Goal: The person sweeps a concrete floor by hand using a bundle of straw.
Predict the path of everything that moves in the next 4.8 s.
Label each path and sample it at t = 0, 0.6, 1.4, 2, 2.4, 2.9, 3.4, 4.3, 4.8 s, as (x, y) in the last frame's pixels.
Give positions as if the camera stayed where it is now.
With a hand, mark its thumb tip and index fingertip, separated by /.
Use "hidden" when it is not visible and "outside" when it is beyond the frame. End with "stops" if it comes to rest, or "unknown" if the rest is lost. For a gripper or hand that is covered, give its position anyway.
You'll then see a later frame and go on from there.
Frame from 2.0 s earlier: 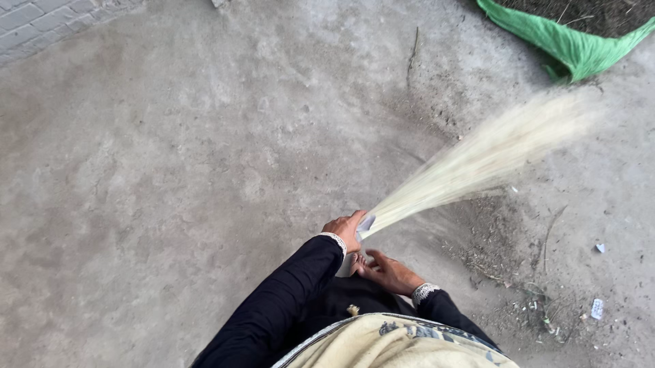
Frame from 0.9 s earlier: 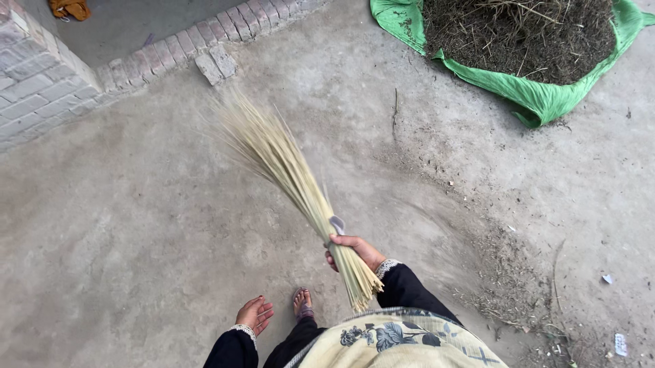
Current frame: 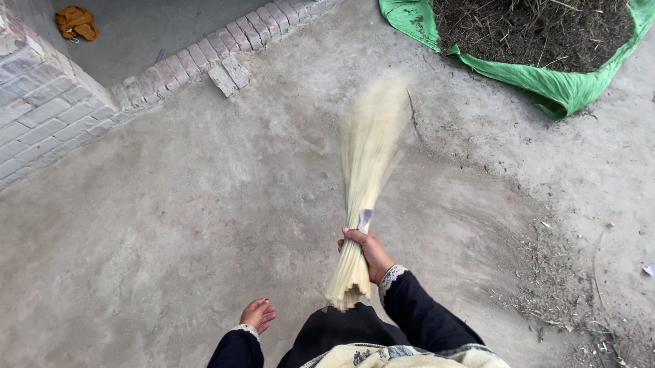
straw hand broom: (364, 184) (452, 238) (416, 179) (408, 136) (477, 152) (470, 117) (371, 110) (483, 110) (529, 172)
left hand: (271, 294)/(272, 293) (256, 298)/(257, 299) (285, 281)/(285, 281) (329, 240)/(327, 242) (347, 237)/(344, 241) (366, 232)/(363, 235) (382, 249)/(370, 249) (369, 253)/(359, 248) (381, 266)/(372, 258)
right hand: (348, 228)/(348, 231) (411, 219)/(403, 222) (412, 207)/(407, 214) (390, 176)/(391, 181) (470, 172)/(462, 179) (421, 146)/(423, 150) (399, 141)/(403, 141) (450, 149)/(464, 155) (516, 197)/(516, 217)

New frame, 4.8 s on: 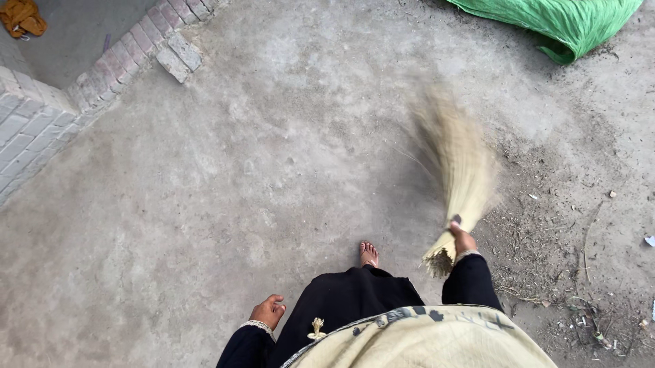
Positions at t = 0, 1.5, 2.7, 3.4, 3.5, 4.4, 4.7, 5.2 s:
straw hand broom: (464, 182) (497, 310) outside outside outside outside outside outside
left hand: (289, 301)/(285, 290) outside outside outside outside outside outside outside
right hand: (443, 216)/(449, 232) outside outside outside outside outside outside outside

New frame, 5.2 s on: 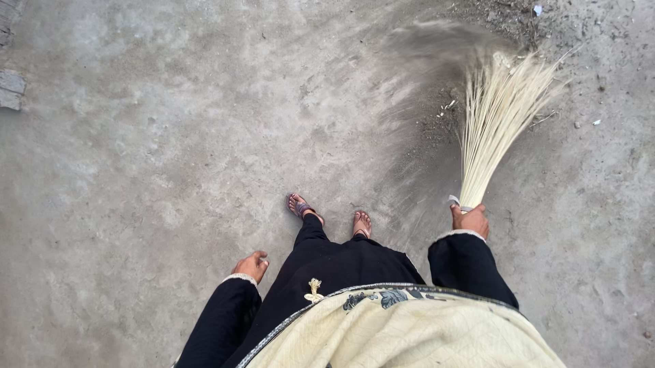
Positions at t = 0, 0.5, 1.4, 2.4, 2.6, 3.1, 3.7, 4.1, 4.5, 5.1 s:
straw hand broom: (491, 138) (357, 147) (300, 87) (271, 54) (295, 46) (412, 2) (427, 8) outside outside outside
left hand: (269, 260)/(266, 251) (271, 234)/(271, 225) (218, 160)/(220, 154) (224, 124)/(227, 120) (226, 116)/(230, 112) (230, 81)/(231, 80) (266, 50)/(269, 47) (258, 33)/(260, 33) outside outside
right hand: (450, 201)/(479, 206) (397, 218)/(416, 194) (335, 157)/(356, 135) (309, 129)/(326, 104) (324, 120)/(345, 107) (370, 82)/(403, 77) (400, 46)/(413, 66) (380, 35)/(420, 25) outside outside

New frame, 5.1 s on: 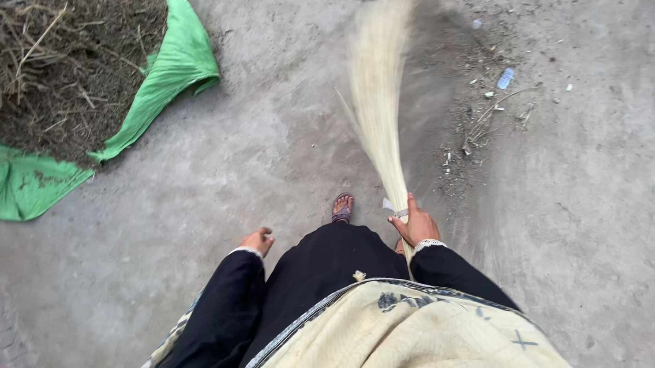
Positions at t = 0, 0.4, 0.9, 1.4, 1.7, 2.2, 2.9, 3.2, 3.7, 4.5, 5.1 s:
straw hand broom: (384, 138) (248, 211) (326, 101) (350, 130) (385, 189) (494, 351) (406, 251) (401, 179) (462, 343) (444, 299) (408, 247)
left hand: (277, 236)/(272, 227) (279, 241)/(277, 231) (239, 281)/(235, 275) (268, 216)/(266, 206) (308, 205)/(307, 194) (318, 243)/(321, 230) (332, 197)/(339, 188) (309, 139)/(313, 130) (342, 155)/(348, 149) (374, 157)/(380, 151) (376, 173)/(379, 165)
right hand: (392, 219)/(414, 193) (315, 223)/(306, 205) (320, 152)/(340, 155) (385, 227)/(405, 202) (395, 271)/(415, 266) outside (350, 317)/(366, 311) (366, 280)/(385, 267) (373, 316)/(388, 335) (348, 363)/outside (374, 320)/(384, 312)

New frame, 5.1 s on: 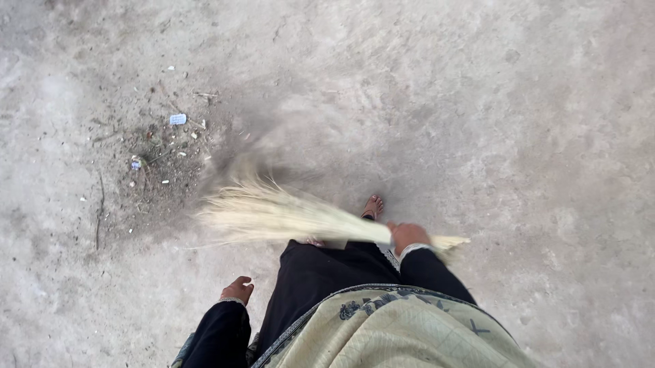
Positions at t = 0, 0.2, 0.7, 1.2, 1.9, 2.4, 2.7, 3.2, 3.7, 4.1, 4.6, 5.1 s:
straw hand broom: (322, 222) (366, 145) (414, 127) (279, 80) (330, 42) (330, 51) (346, 35) (377, 31) (394, 7) (344, 42) (346, 70) (313, 157)
left hand: (259, 279)/(254, 272) (276, 251)/(271, 244) (343, 206)/(339, 198) (368, 127)/(356, 128) (343, 51)/(352, 59) (350, 46)/(363, 63) (384, 40)/(410, 63) (403, 39)/(424, 45) (436, 44)/(453, 53) (368, 86)/(372, 94) (309, 159)/(305, 152) (218, 216)/(226, 212)
right hand: (401, 238)/(392, 227) (468, 214)/(467, 192) (449, 174)/(453, 169) (395, 170)/(393, 132) (327, 26)/outside (388, 20)/outside (332, 57)/outside (421, 15)/outside (407, 35)/outside (424, 76)/(415, 59) (361, 155)/(354, 151) (340, 227)/(351, 210)

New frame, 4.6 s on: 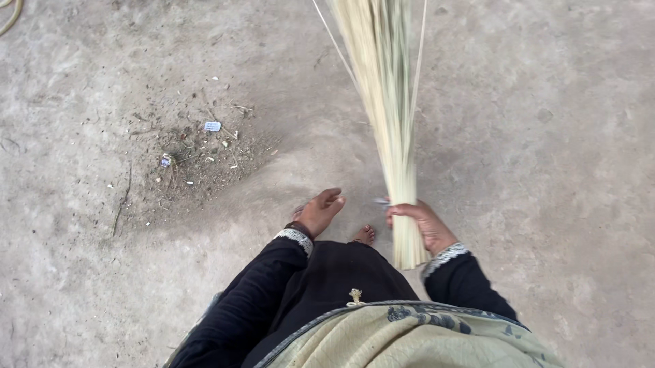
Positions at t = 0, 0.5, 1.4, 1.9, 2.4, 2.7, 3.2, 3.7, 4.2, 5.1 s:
straw hand broom: (392, 128) (341, 193) (318, 177) (230, 191) (287, 154) (220, 166) (306, 72) (183, 112) (229, 58) (205, 30)
left hand: (342, 201)/(337, 191) (244, 236)/(251, 232) (181, 251)/(190, 249) (167, 252)/(175, 250) (161, 235)/(170, 234) (154, 204)/(159, 206) (163, 171)/(170, 169) (114, 163)/(120, 164) (65, 156)/(73, 157) (65, 147)/(72, 147)
right hand: (394, 209)/(386, 201) (356, 267)/(370, 251) (308, 256)/(331, 240) (308, 252)/(311, 233) (306, 207)/(312, 204) (288, 194)/(284, 185) (309, 156)/(332, 140) (248, 162)/(255, 143) (217, 129)/(241, 115) (192, 93)/(216, 85)

